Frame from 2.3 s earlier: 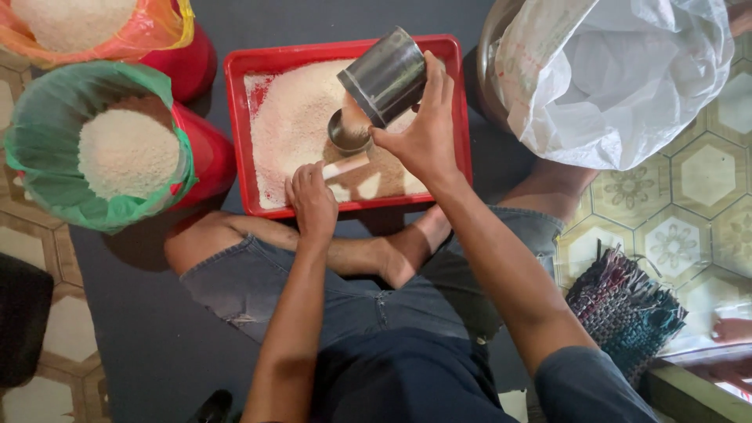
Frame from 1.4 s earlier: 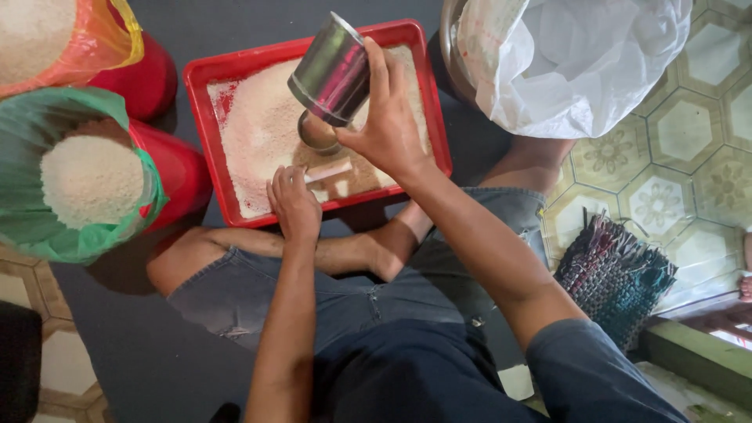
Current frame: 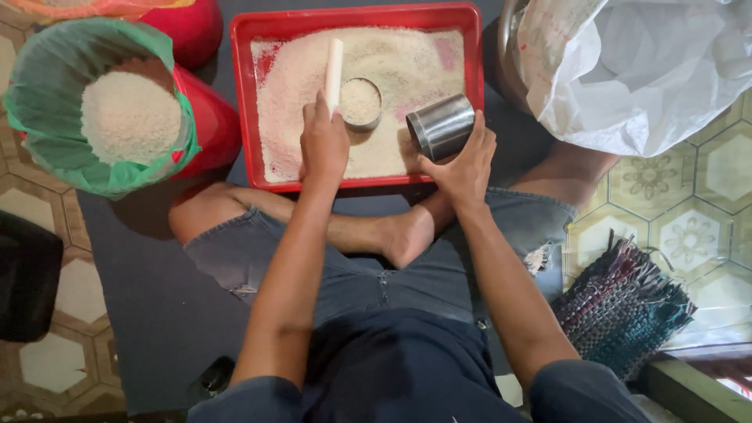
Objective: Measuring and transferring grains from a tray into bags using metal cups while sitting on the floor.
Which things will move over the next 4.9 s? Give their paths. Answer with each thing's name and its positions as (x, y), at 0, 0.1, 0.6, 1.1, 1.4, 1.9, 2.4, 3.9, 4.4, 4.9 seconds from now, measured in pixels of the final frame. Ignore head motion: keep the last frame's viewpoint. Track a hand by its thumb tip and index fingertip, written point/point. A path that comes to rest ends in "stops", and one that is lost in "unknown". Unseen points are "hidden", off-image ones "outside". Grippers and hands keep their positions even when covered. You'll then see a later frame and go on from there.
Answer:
small metal cup: (360, 105) (360, 105) (360, 105) (360, 105) (360, 105) (353, 106) (221, 67) (90, 98) (77, 100) (132, 97)
white leveling stick: (334, 80) (337, 80) (378, 105) (369, 171) (370, 172) stops
left hand: (337, 112)/(322, 89) (340, 112)/(326, 90) (369, 132)/(357, 110) (350, 180)/(358, 162) (364, 161)/(342, 136) (378, 123)/(329, 89) (264, 80)/(158, 46) (24, 103)/(62, 76) (30, 106)/(43, 78) (88, 112)/(95, 78)

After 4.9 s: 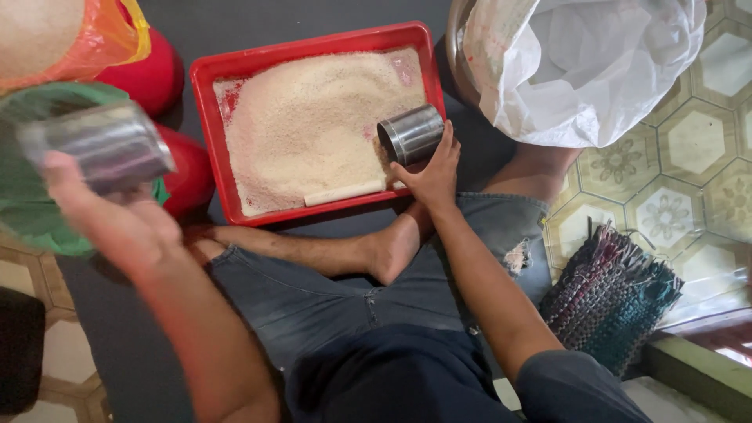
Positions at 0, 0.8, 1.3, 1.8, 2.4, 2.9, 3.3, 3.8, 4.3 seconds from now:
large metal cup: (411, 134) (401, 69) (351, 98) (405, 95) (369, 123) (402, 115) (404, 86) (377, 75) (364, 71)
small metal cup: (99, 148) (300, 156) (321, 145) (295, 140) (323, 141) (315, 139) (339, 116) stops
white leveling stick: (344, 193) (344, 193) (344, 193) (344, 193) (344, 193) (344, 193) (344, 193) (347, 184) (328, 192)
left hand: (58, 167)/(65, 134) (302, 151)/(270, 149) (346, 155)/(294, 130) (321, 151)/(261, 136) (352, 150)/(296, 133) (340, 157)/(320, 143) (353, 140)/(357, 132) (351, 187)/(346, 173) (333, 206)/(332, 183)
right hand: (394, 167)/(450, 122) (386, 112)/(435, 50) (345, 138)/(378, 71) (387, 124)/(439, 74) (355, 155)/(395, 104) (401, 129)/(419, 120) (386, 113)/(447, 75) (363, 122)/(418, 51) (357, 121)/(405, 41)

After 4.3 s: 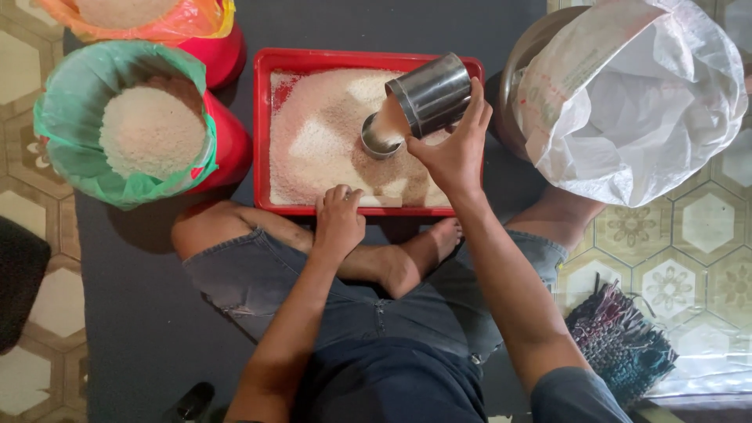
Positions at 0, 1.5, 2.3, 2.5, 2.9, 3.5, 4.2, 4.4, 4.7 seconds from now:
large metal cup: (429, 96) (419, 92) (453, 163) stops
white leveling stick: (372, 201) (330, 168) (323, 160) (331, 155) (373, 102) (388, 136) (388, 121) (391, 156) (402, 187)
left hand: (357, 214)/(361, 192) (330, 188)/(321, 167) (321, 185)/(308, 166) (324, 179)/(316, 161) (357, 123)/(355, 104) (366, 153)/(370, 134) (362, 140)/(372, 118) (365, 167)/(374, 150) (408, 200)/(412, 173)
right hand: (410, 140)/(475, 79) (406, 139)/(457, 77) (428, 195)/(489, 153) (426, 193)/(488, 155) stops

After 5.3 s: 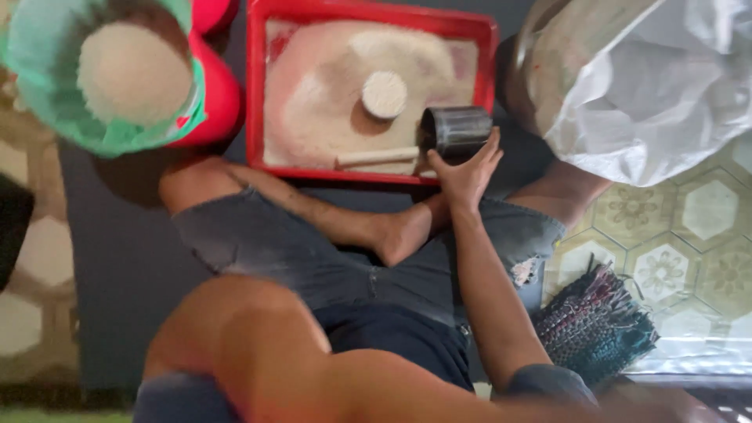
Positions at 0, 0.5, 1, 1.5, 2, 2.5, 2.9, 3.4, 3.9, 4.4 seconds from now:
small metal cup: (383, 96) (383, 96) (383, 96) (364, 85) (144, 24) (100, 36) (98, 27) (90, 21) (82, 51) (94, 64)
left hand: (515, 290)/(519, 270) (521, 227)/(529, 197) (402, 130)/(358, 80) (392, 100)/(340, 55) (137, 14)/outside (26, 10)/outside (11, 7)/outside outside outside/(23, 18) (19, 45)/(50, 32)
right hand: (433, 153)/(499, 124) (422, 154)/(486, 120) (423, 158)/(490, 125) (419, 158)/(487, 126) (424, 154)/(489, 126) stops

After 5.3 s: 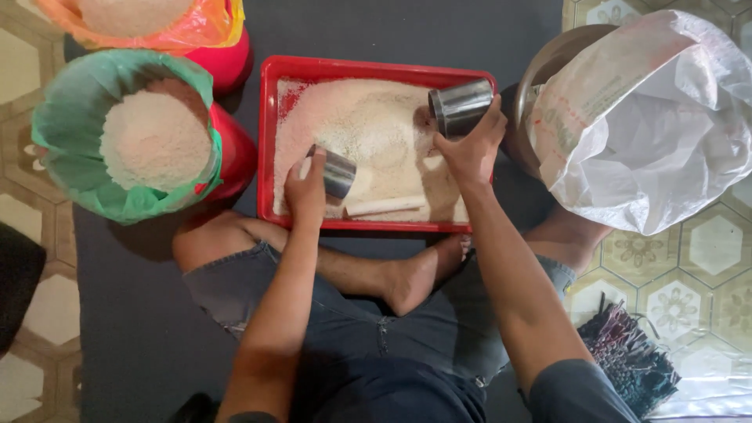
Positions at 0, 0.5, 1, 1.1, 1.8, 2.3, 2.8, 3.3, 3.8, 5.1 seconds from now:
large metal cup: (462, 107) (398, 119) (459, 126) (465, 126) (424, 142) (461, 135) (472, 124) (465, 114) (460, 110) (452, 105)
small metal cup: (330, 173) (358, 154) (364, 147) (339, 159) (378, 146) (366, 165) (414, 141) (404, 144) stops
white leveling stick: (384, 206) (384, 206) (384, 206) (384, 206) (384, 206) (384, 206) (384, 206) (401, 205) (393, 205) (381, 201)
left hand: (328, 150)/(305, 159) (376, 182)/(333, 143) (385, 161)/(327, 137) (359, 175)/(301, 147) (406, 161)/(344, 132) (369, 184)/(371, 178) (408, 160)/(411, 158) (384, 217)/(381, 197) (369, 210)/(376, 192) (360, 208)/(365, 190)
right hand: (435, 139)/(497, 97) (387, 159)/(428, 102) (435, 146)/(493, 115) (443, 149)/(503, 115) (401, 165)/(445, 137) (459, 151)/(489, 140) (451, 153)/(519, 124) (437, 151)/(512, 107) (431, 153)/(508, 101) (432, 150)/(501, 94)

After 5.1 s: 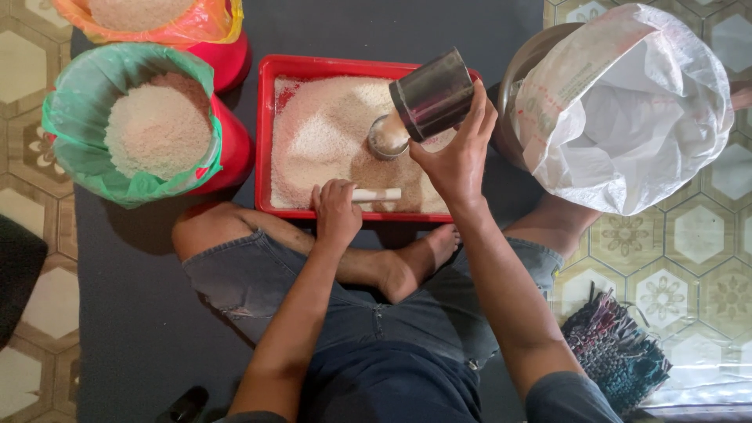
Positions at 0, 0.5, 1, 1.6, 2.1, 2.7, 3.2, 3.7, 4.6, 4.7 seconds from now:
large metal cup: (432, 95) (447, 102) (440, 149) (434, 172) (425, 174) (422, 118) (442, 125) (462, 162) (448, 166) (447, 165)
white leveling stick: (369, 194) (368, 193) (371, 191) (330, 169) (330, 169) (341, 160) (364, 110) (391, 107) stops
left hand: (350, 204)/(355, 186) (352, 204)/(356, 186) (352, 203)/(356, 184) (353, 193)/(341, 174) (387, 174)/(389, 157) (328, 176)/(327, 165) (354, 129)/(348, 115) (372, 116)/(374, 103) (367, 119)/(370, 101) (366, 125)/(371, 107)
right hand: (415, 141)/(477, 82) (425, 150)/(491, 97) (417, 188)/(475, 137) (406, 199)/(464, 162) (402, 197)/(457, 169) (406, 163)/(464, 109) (420, 168)/(483, 125) (437, 189)/(502, 164) (418, 189)/(482, 157) (417, 189)/(482, 157)

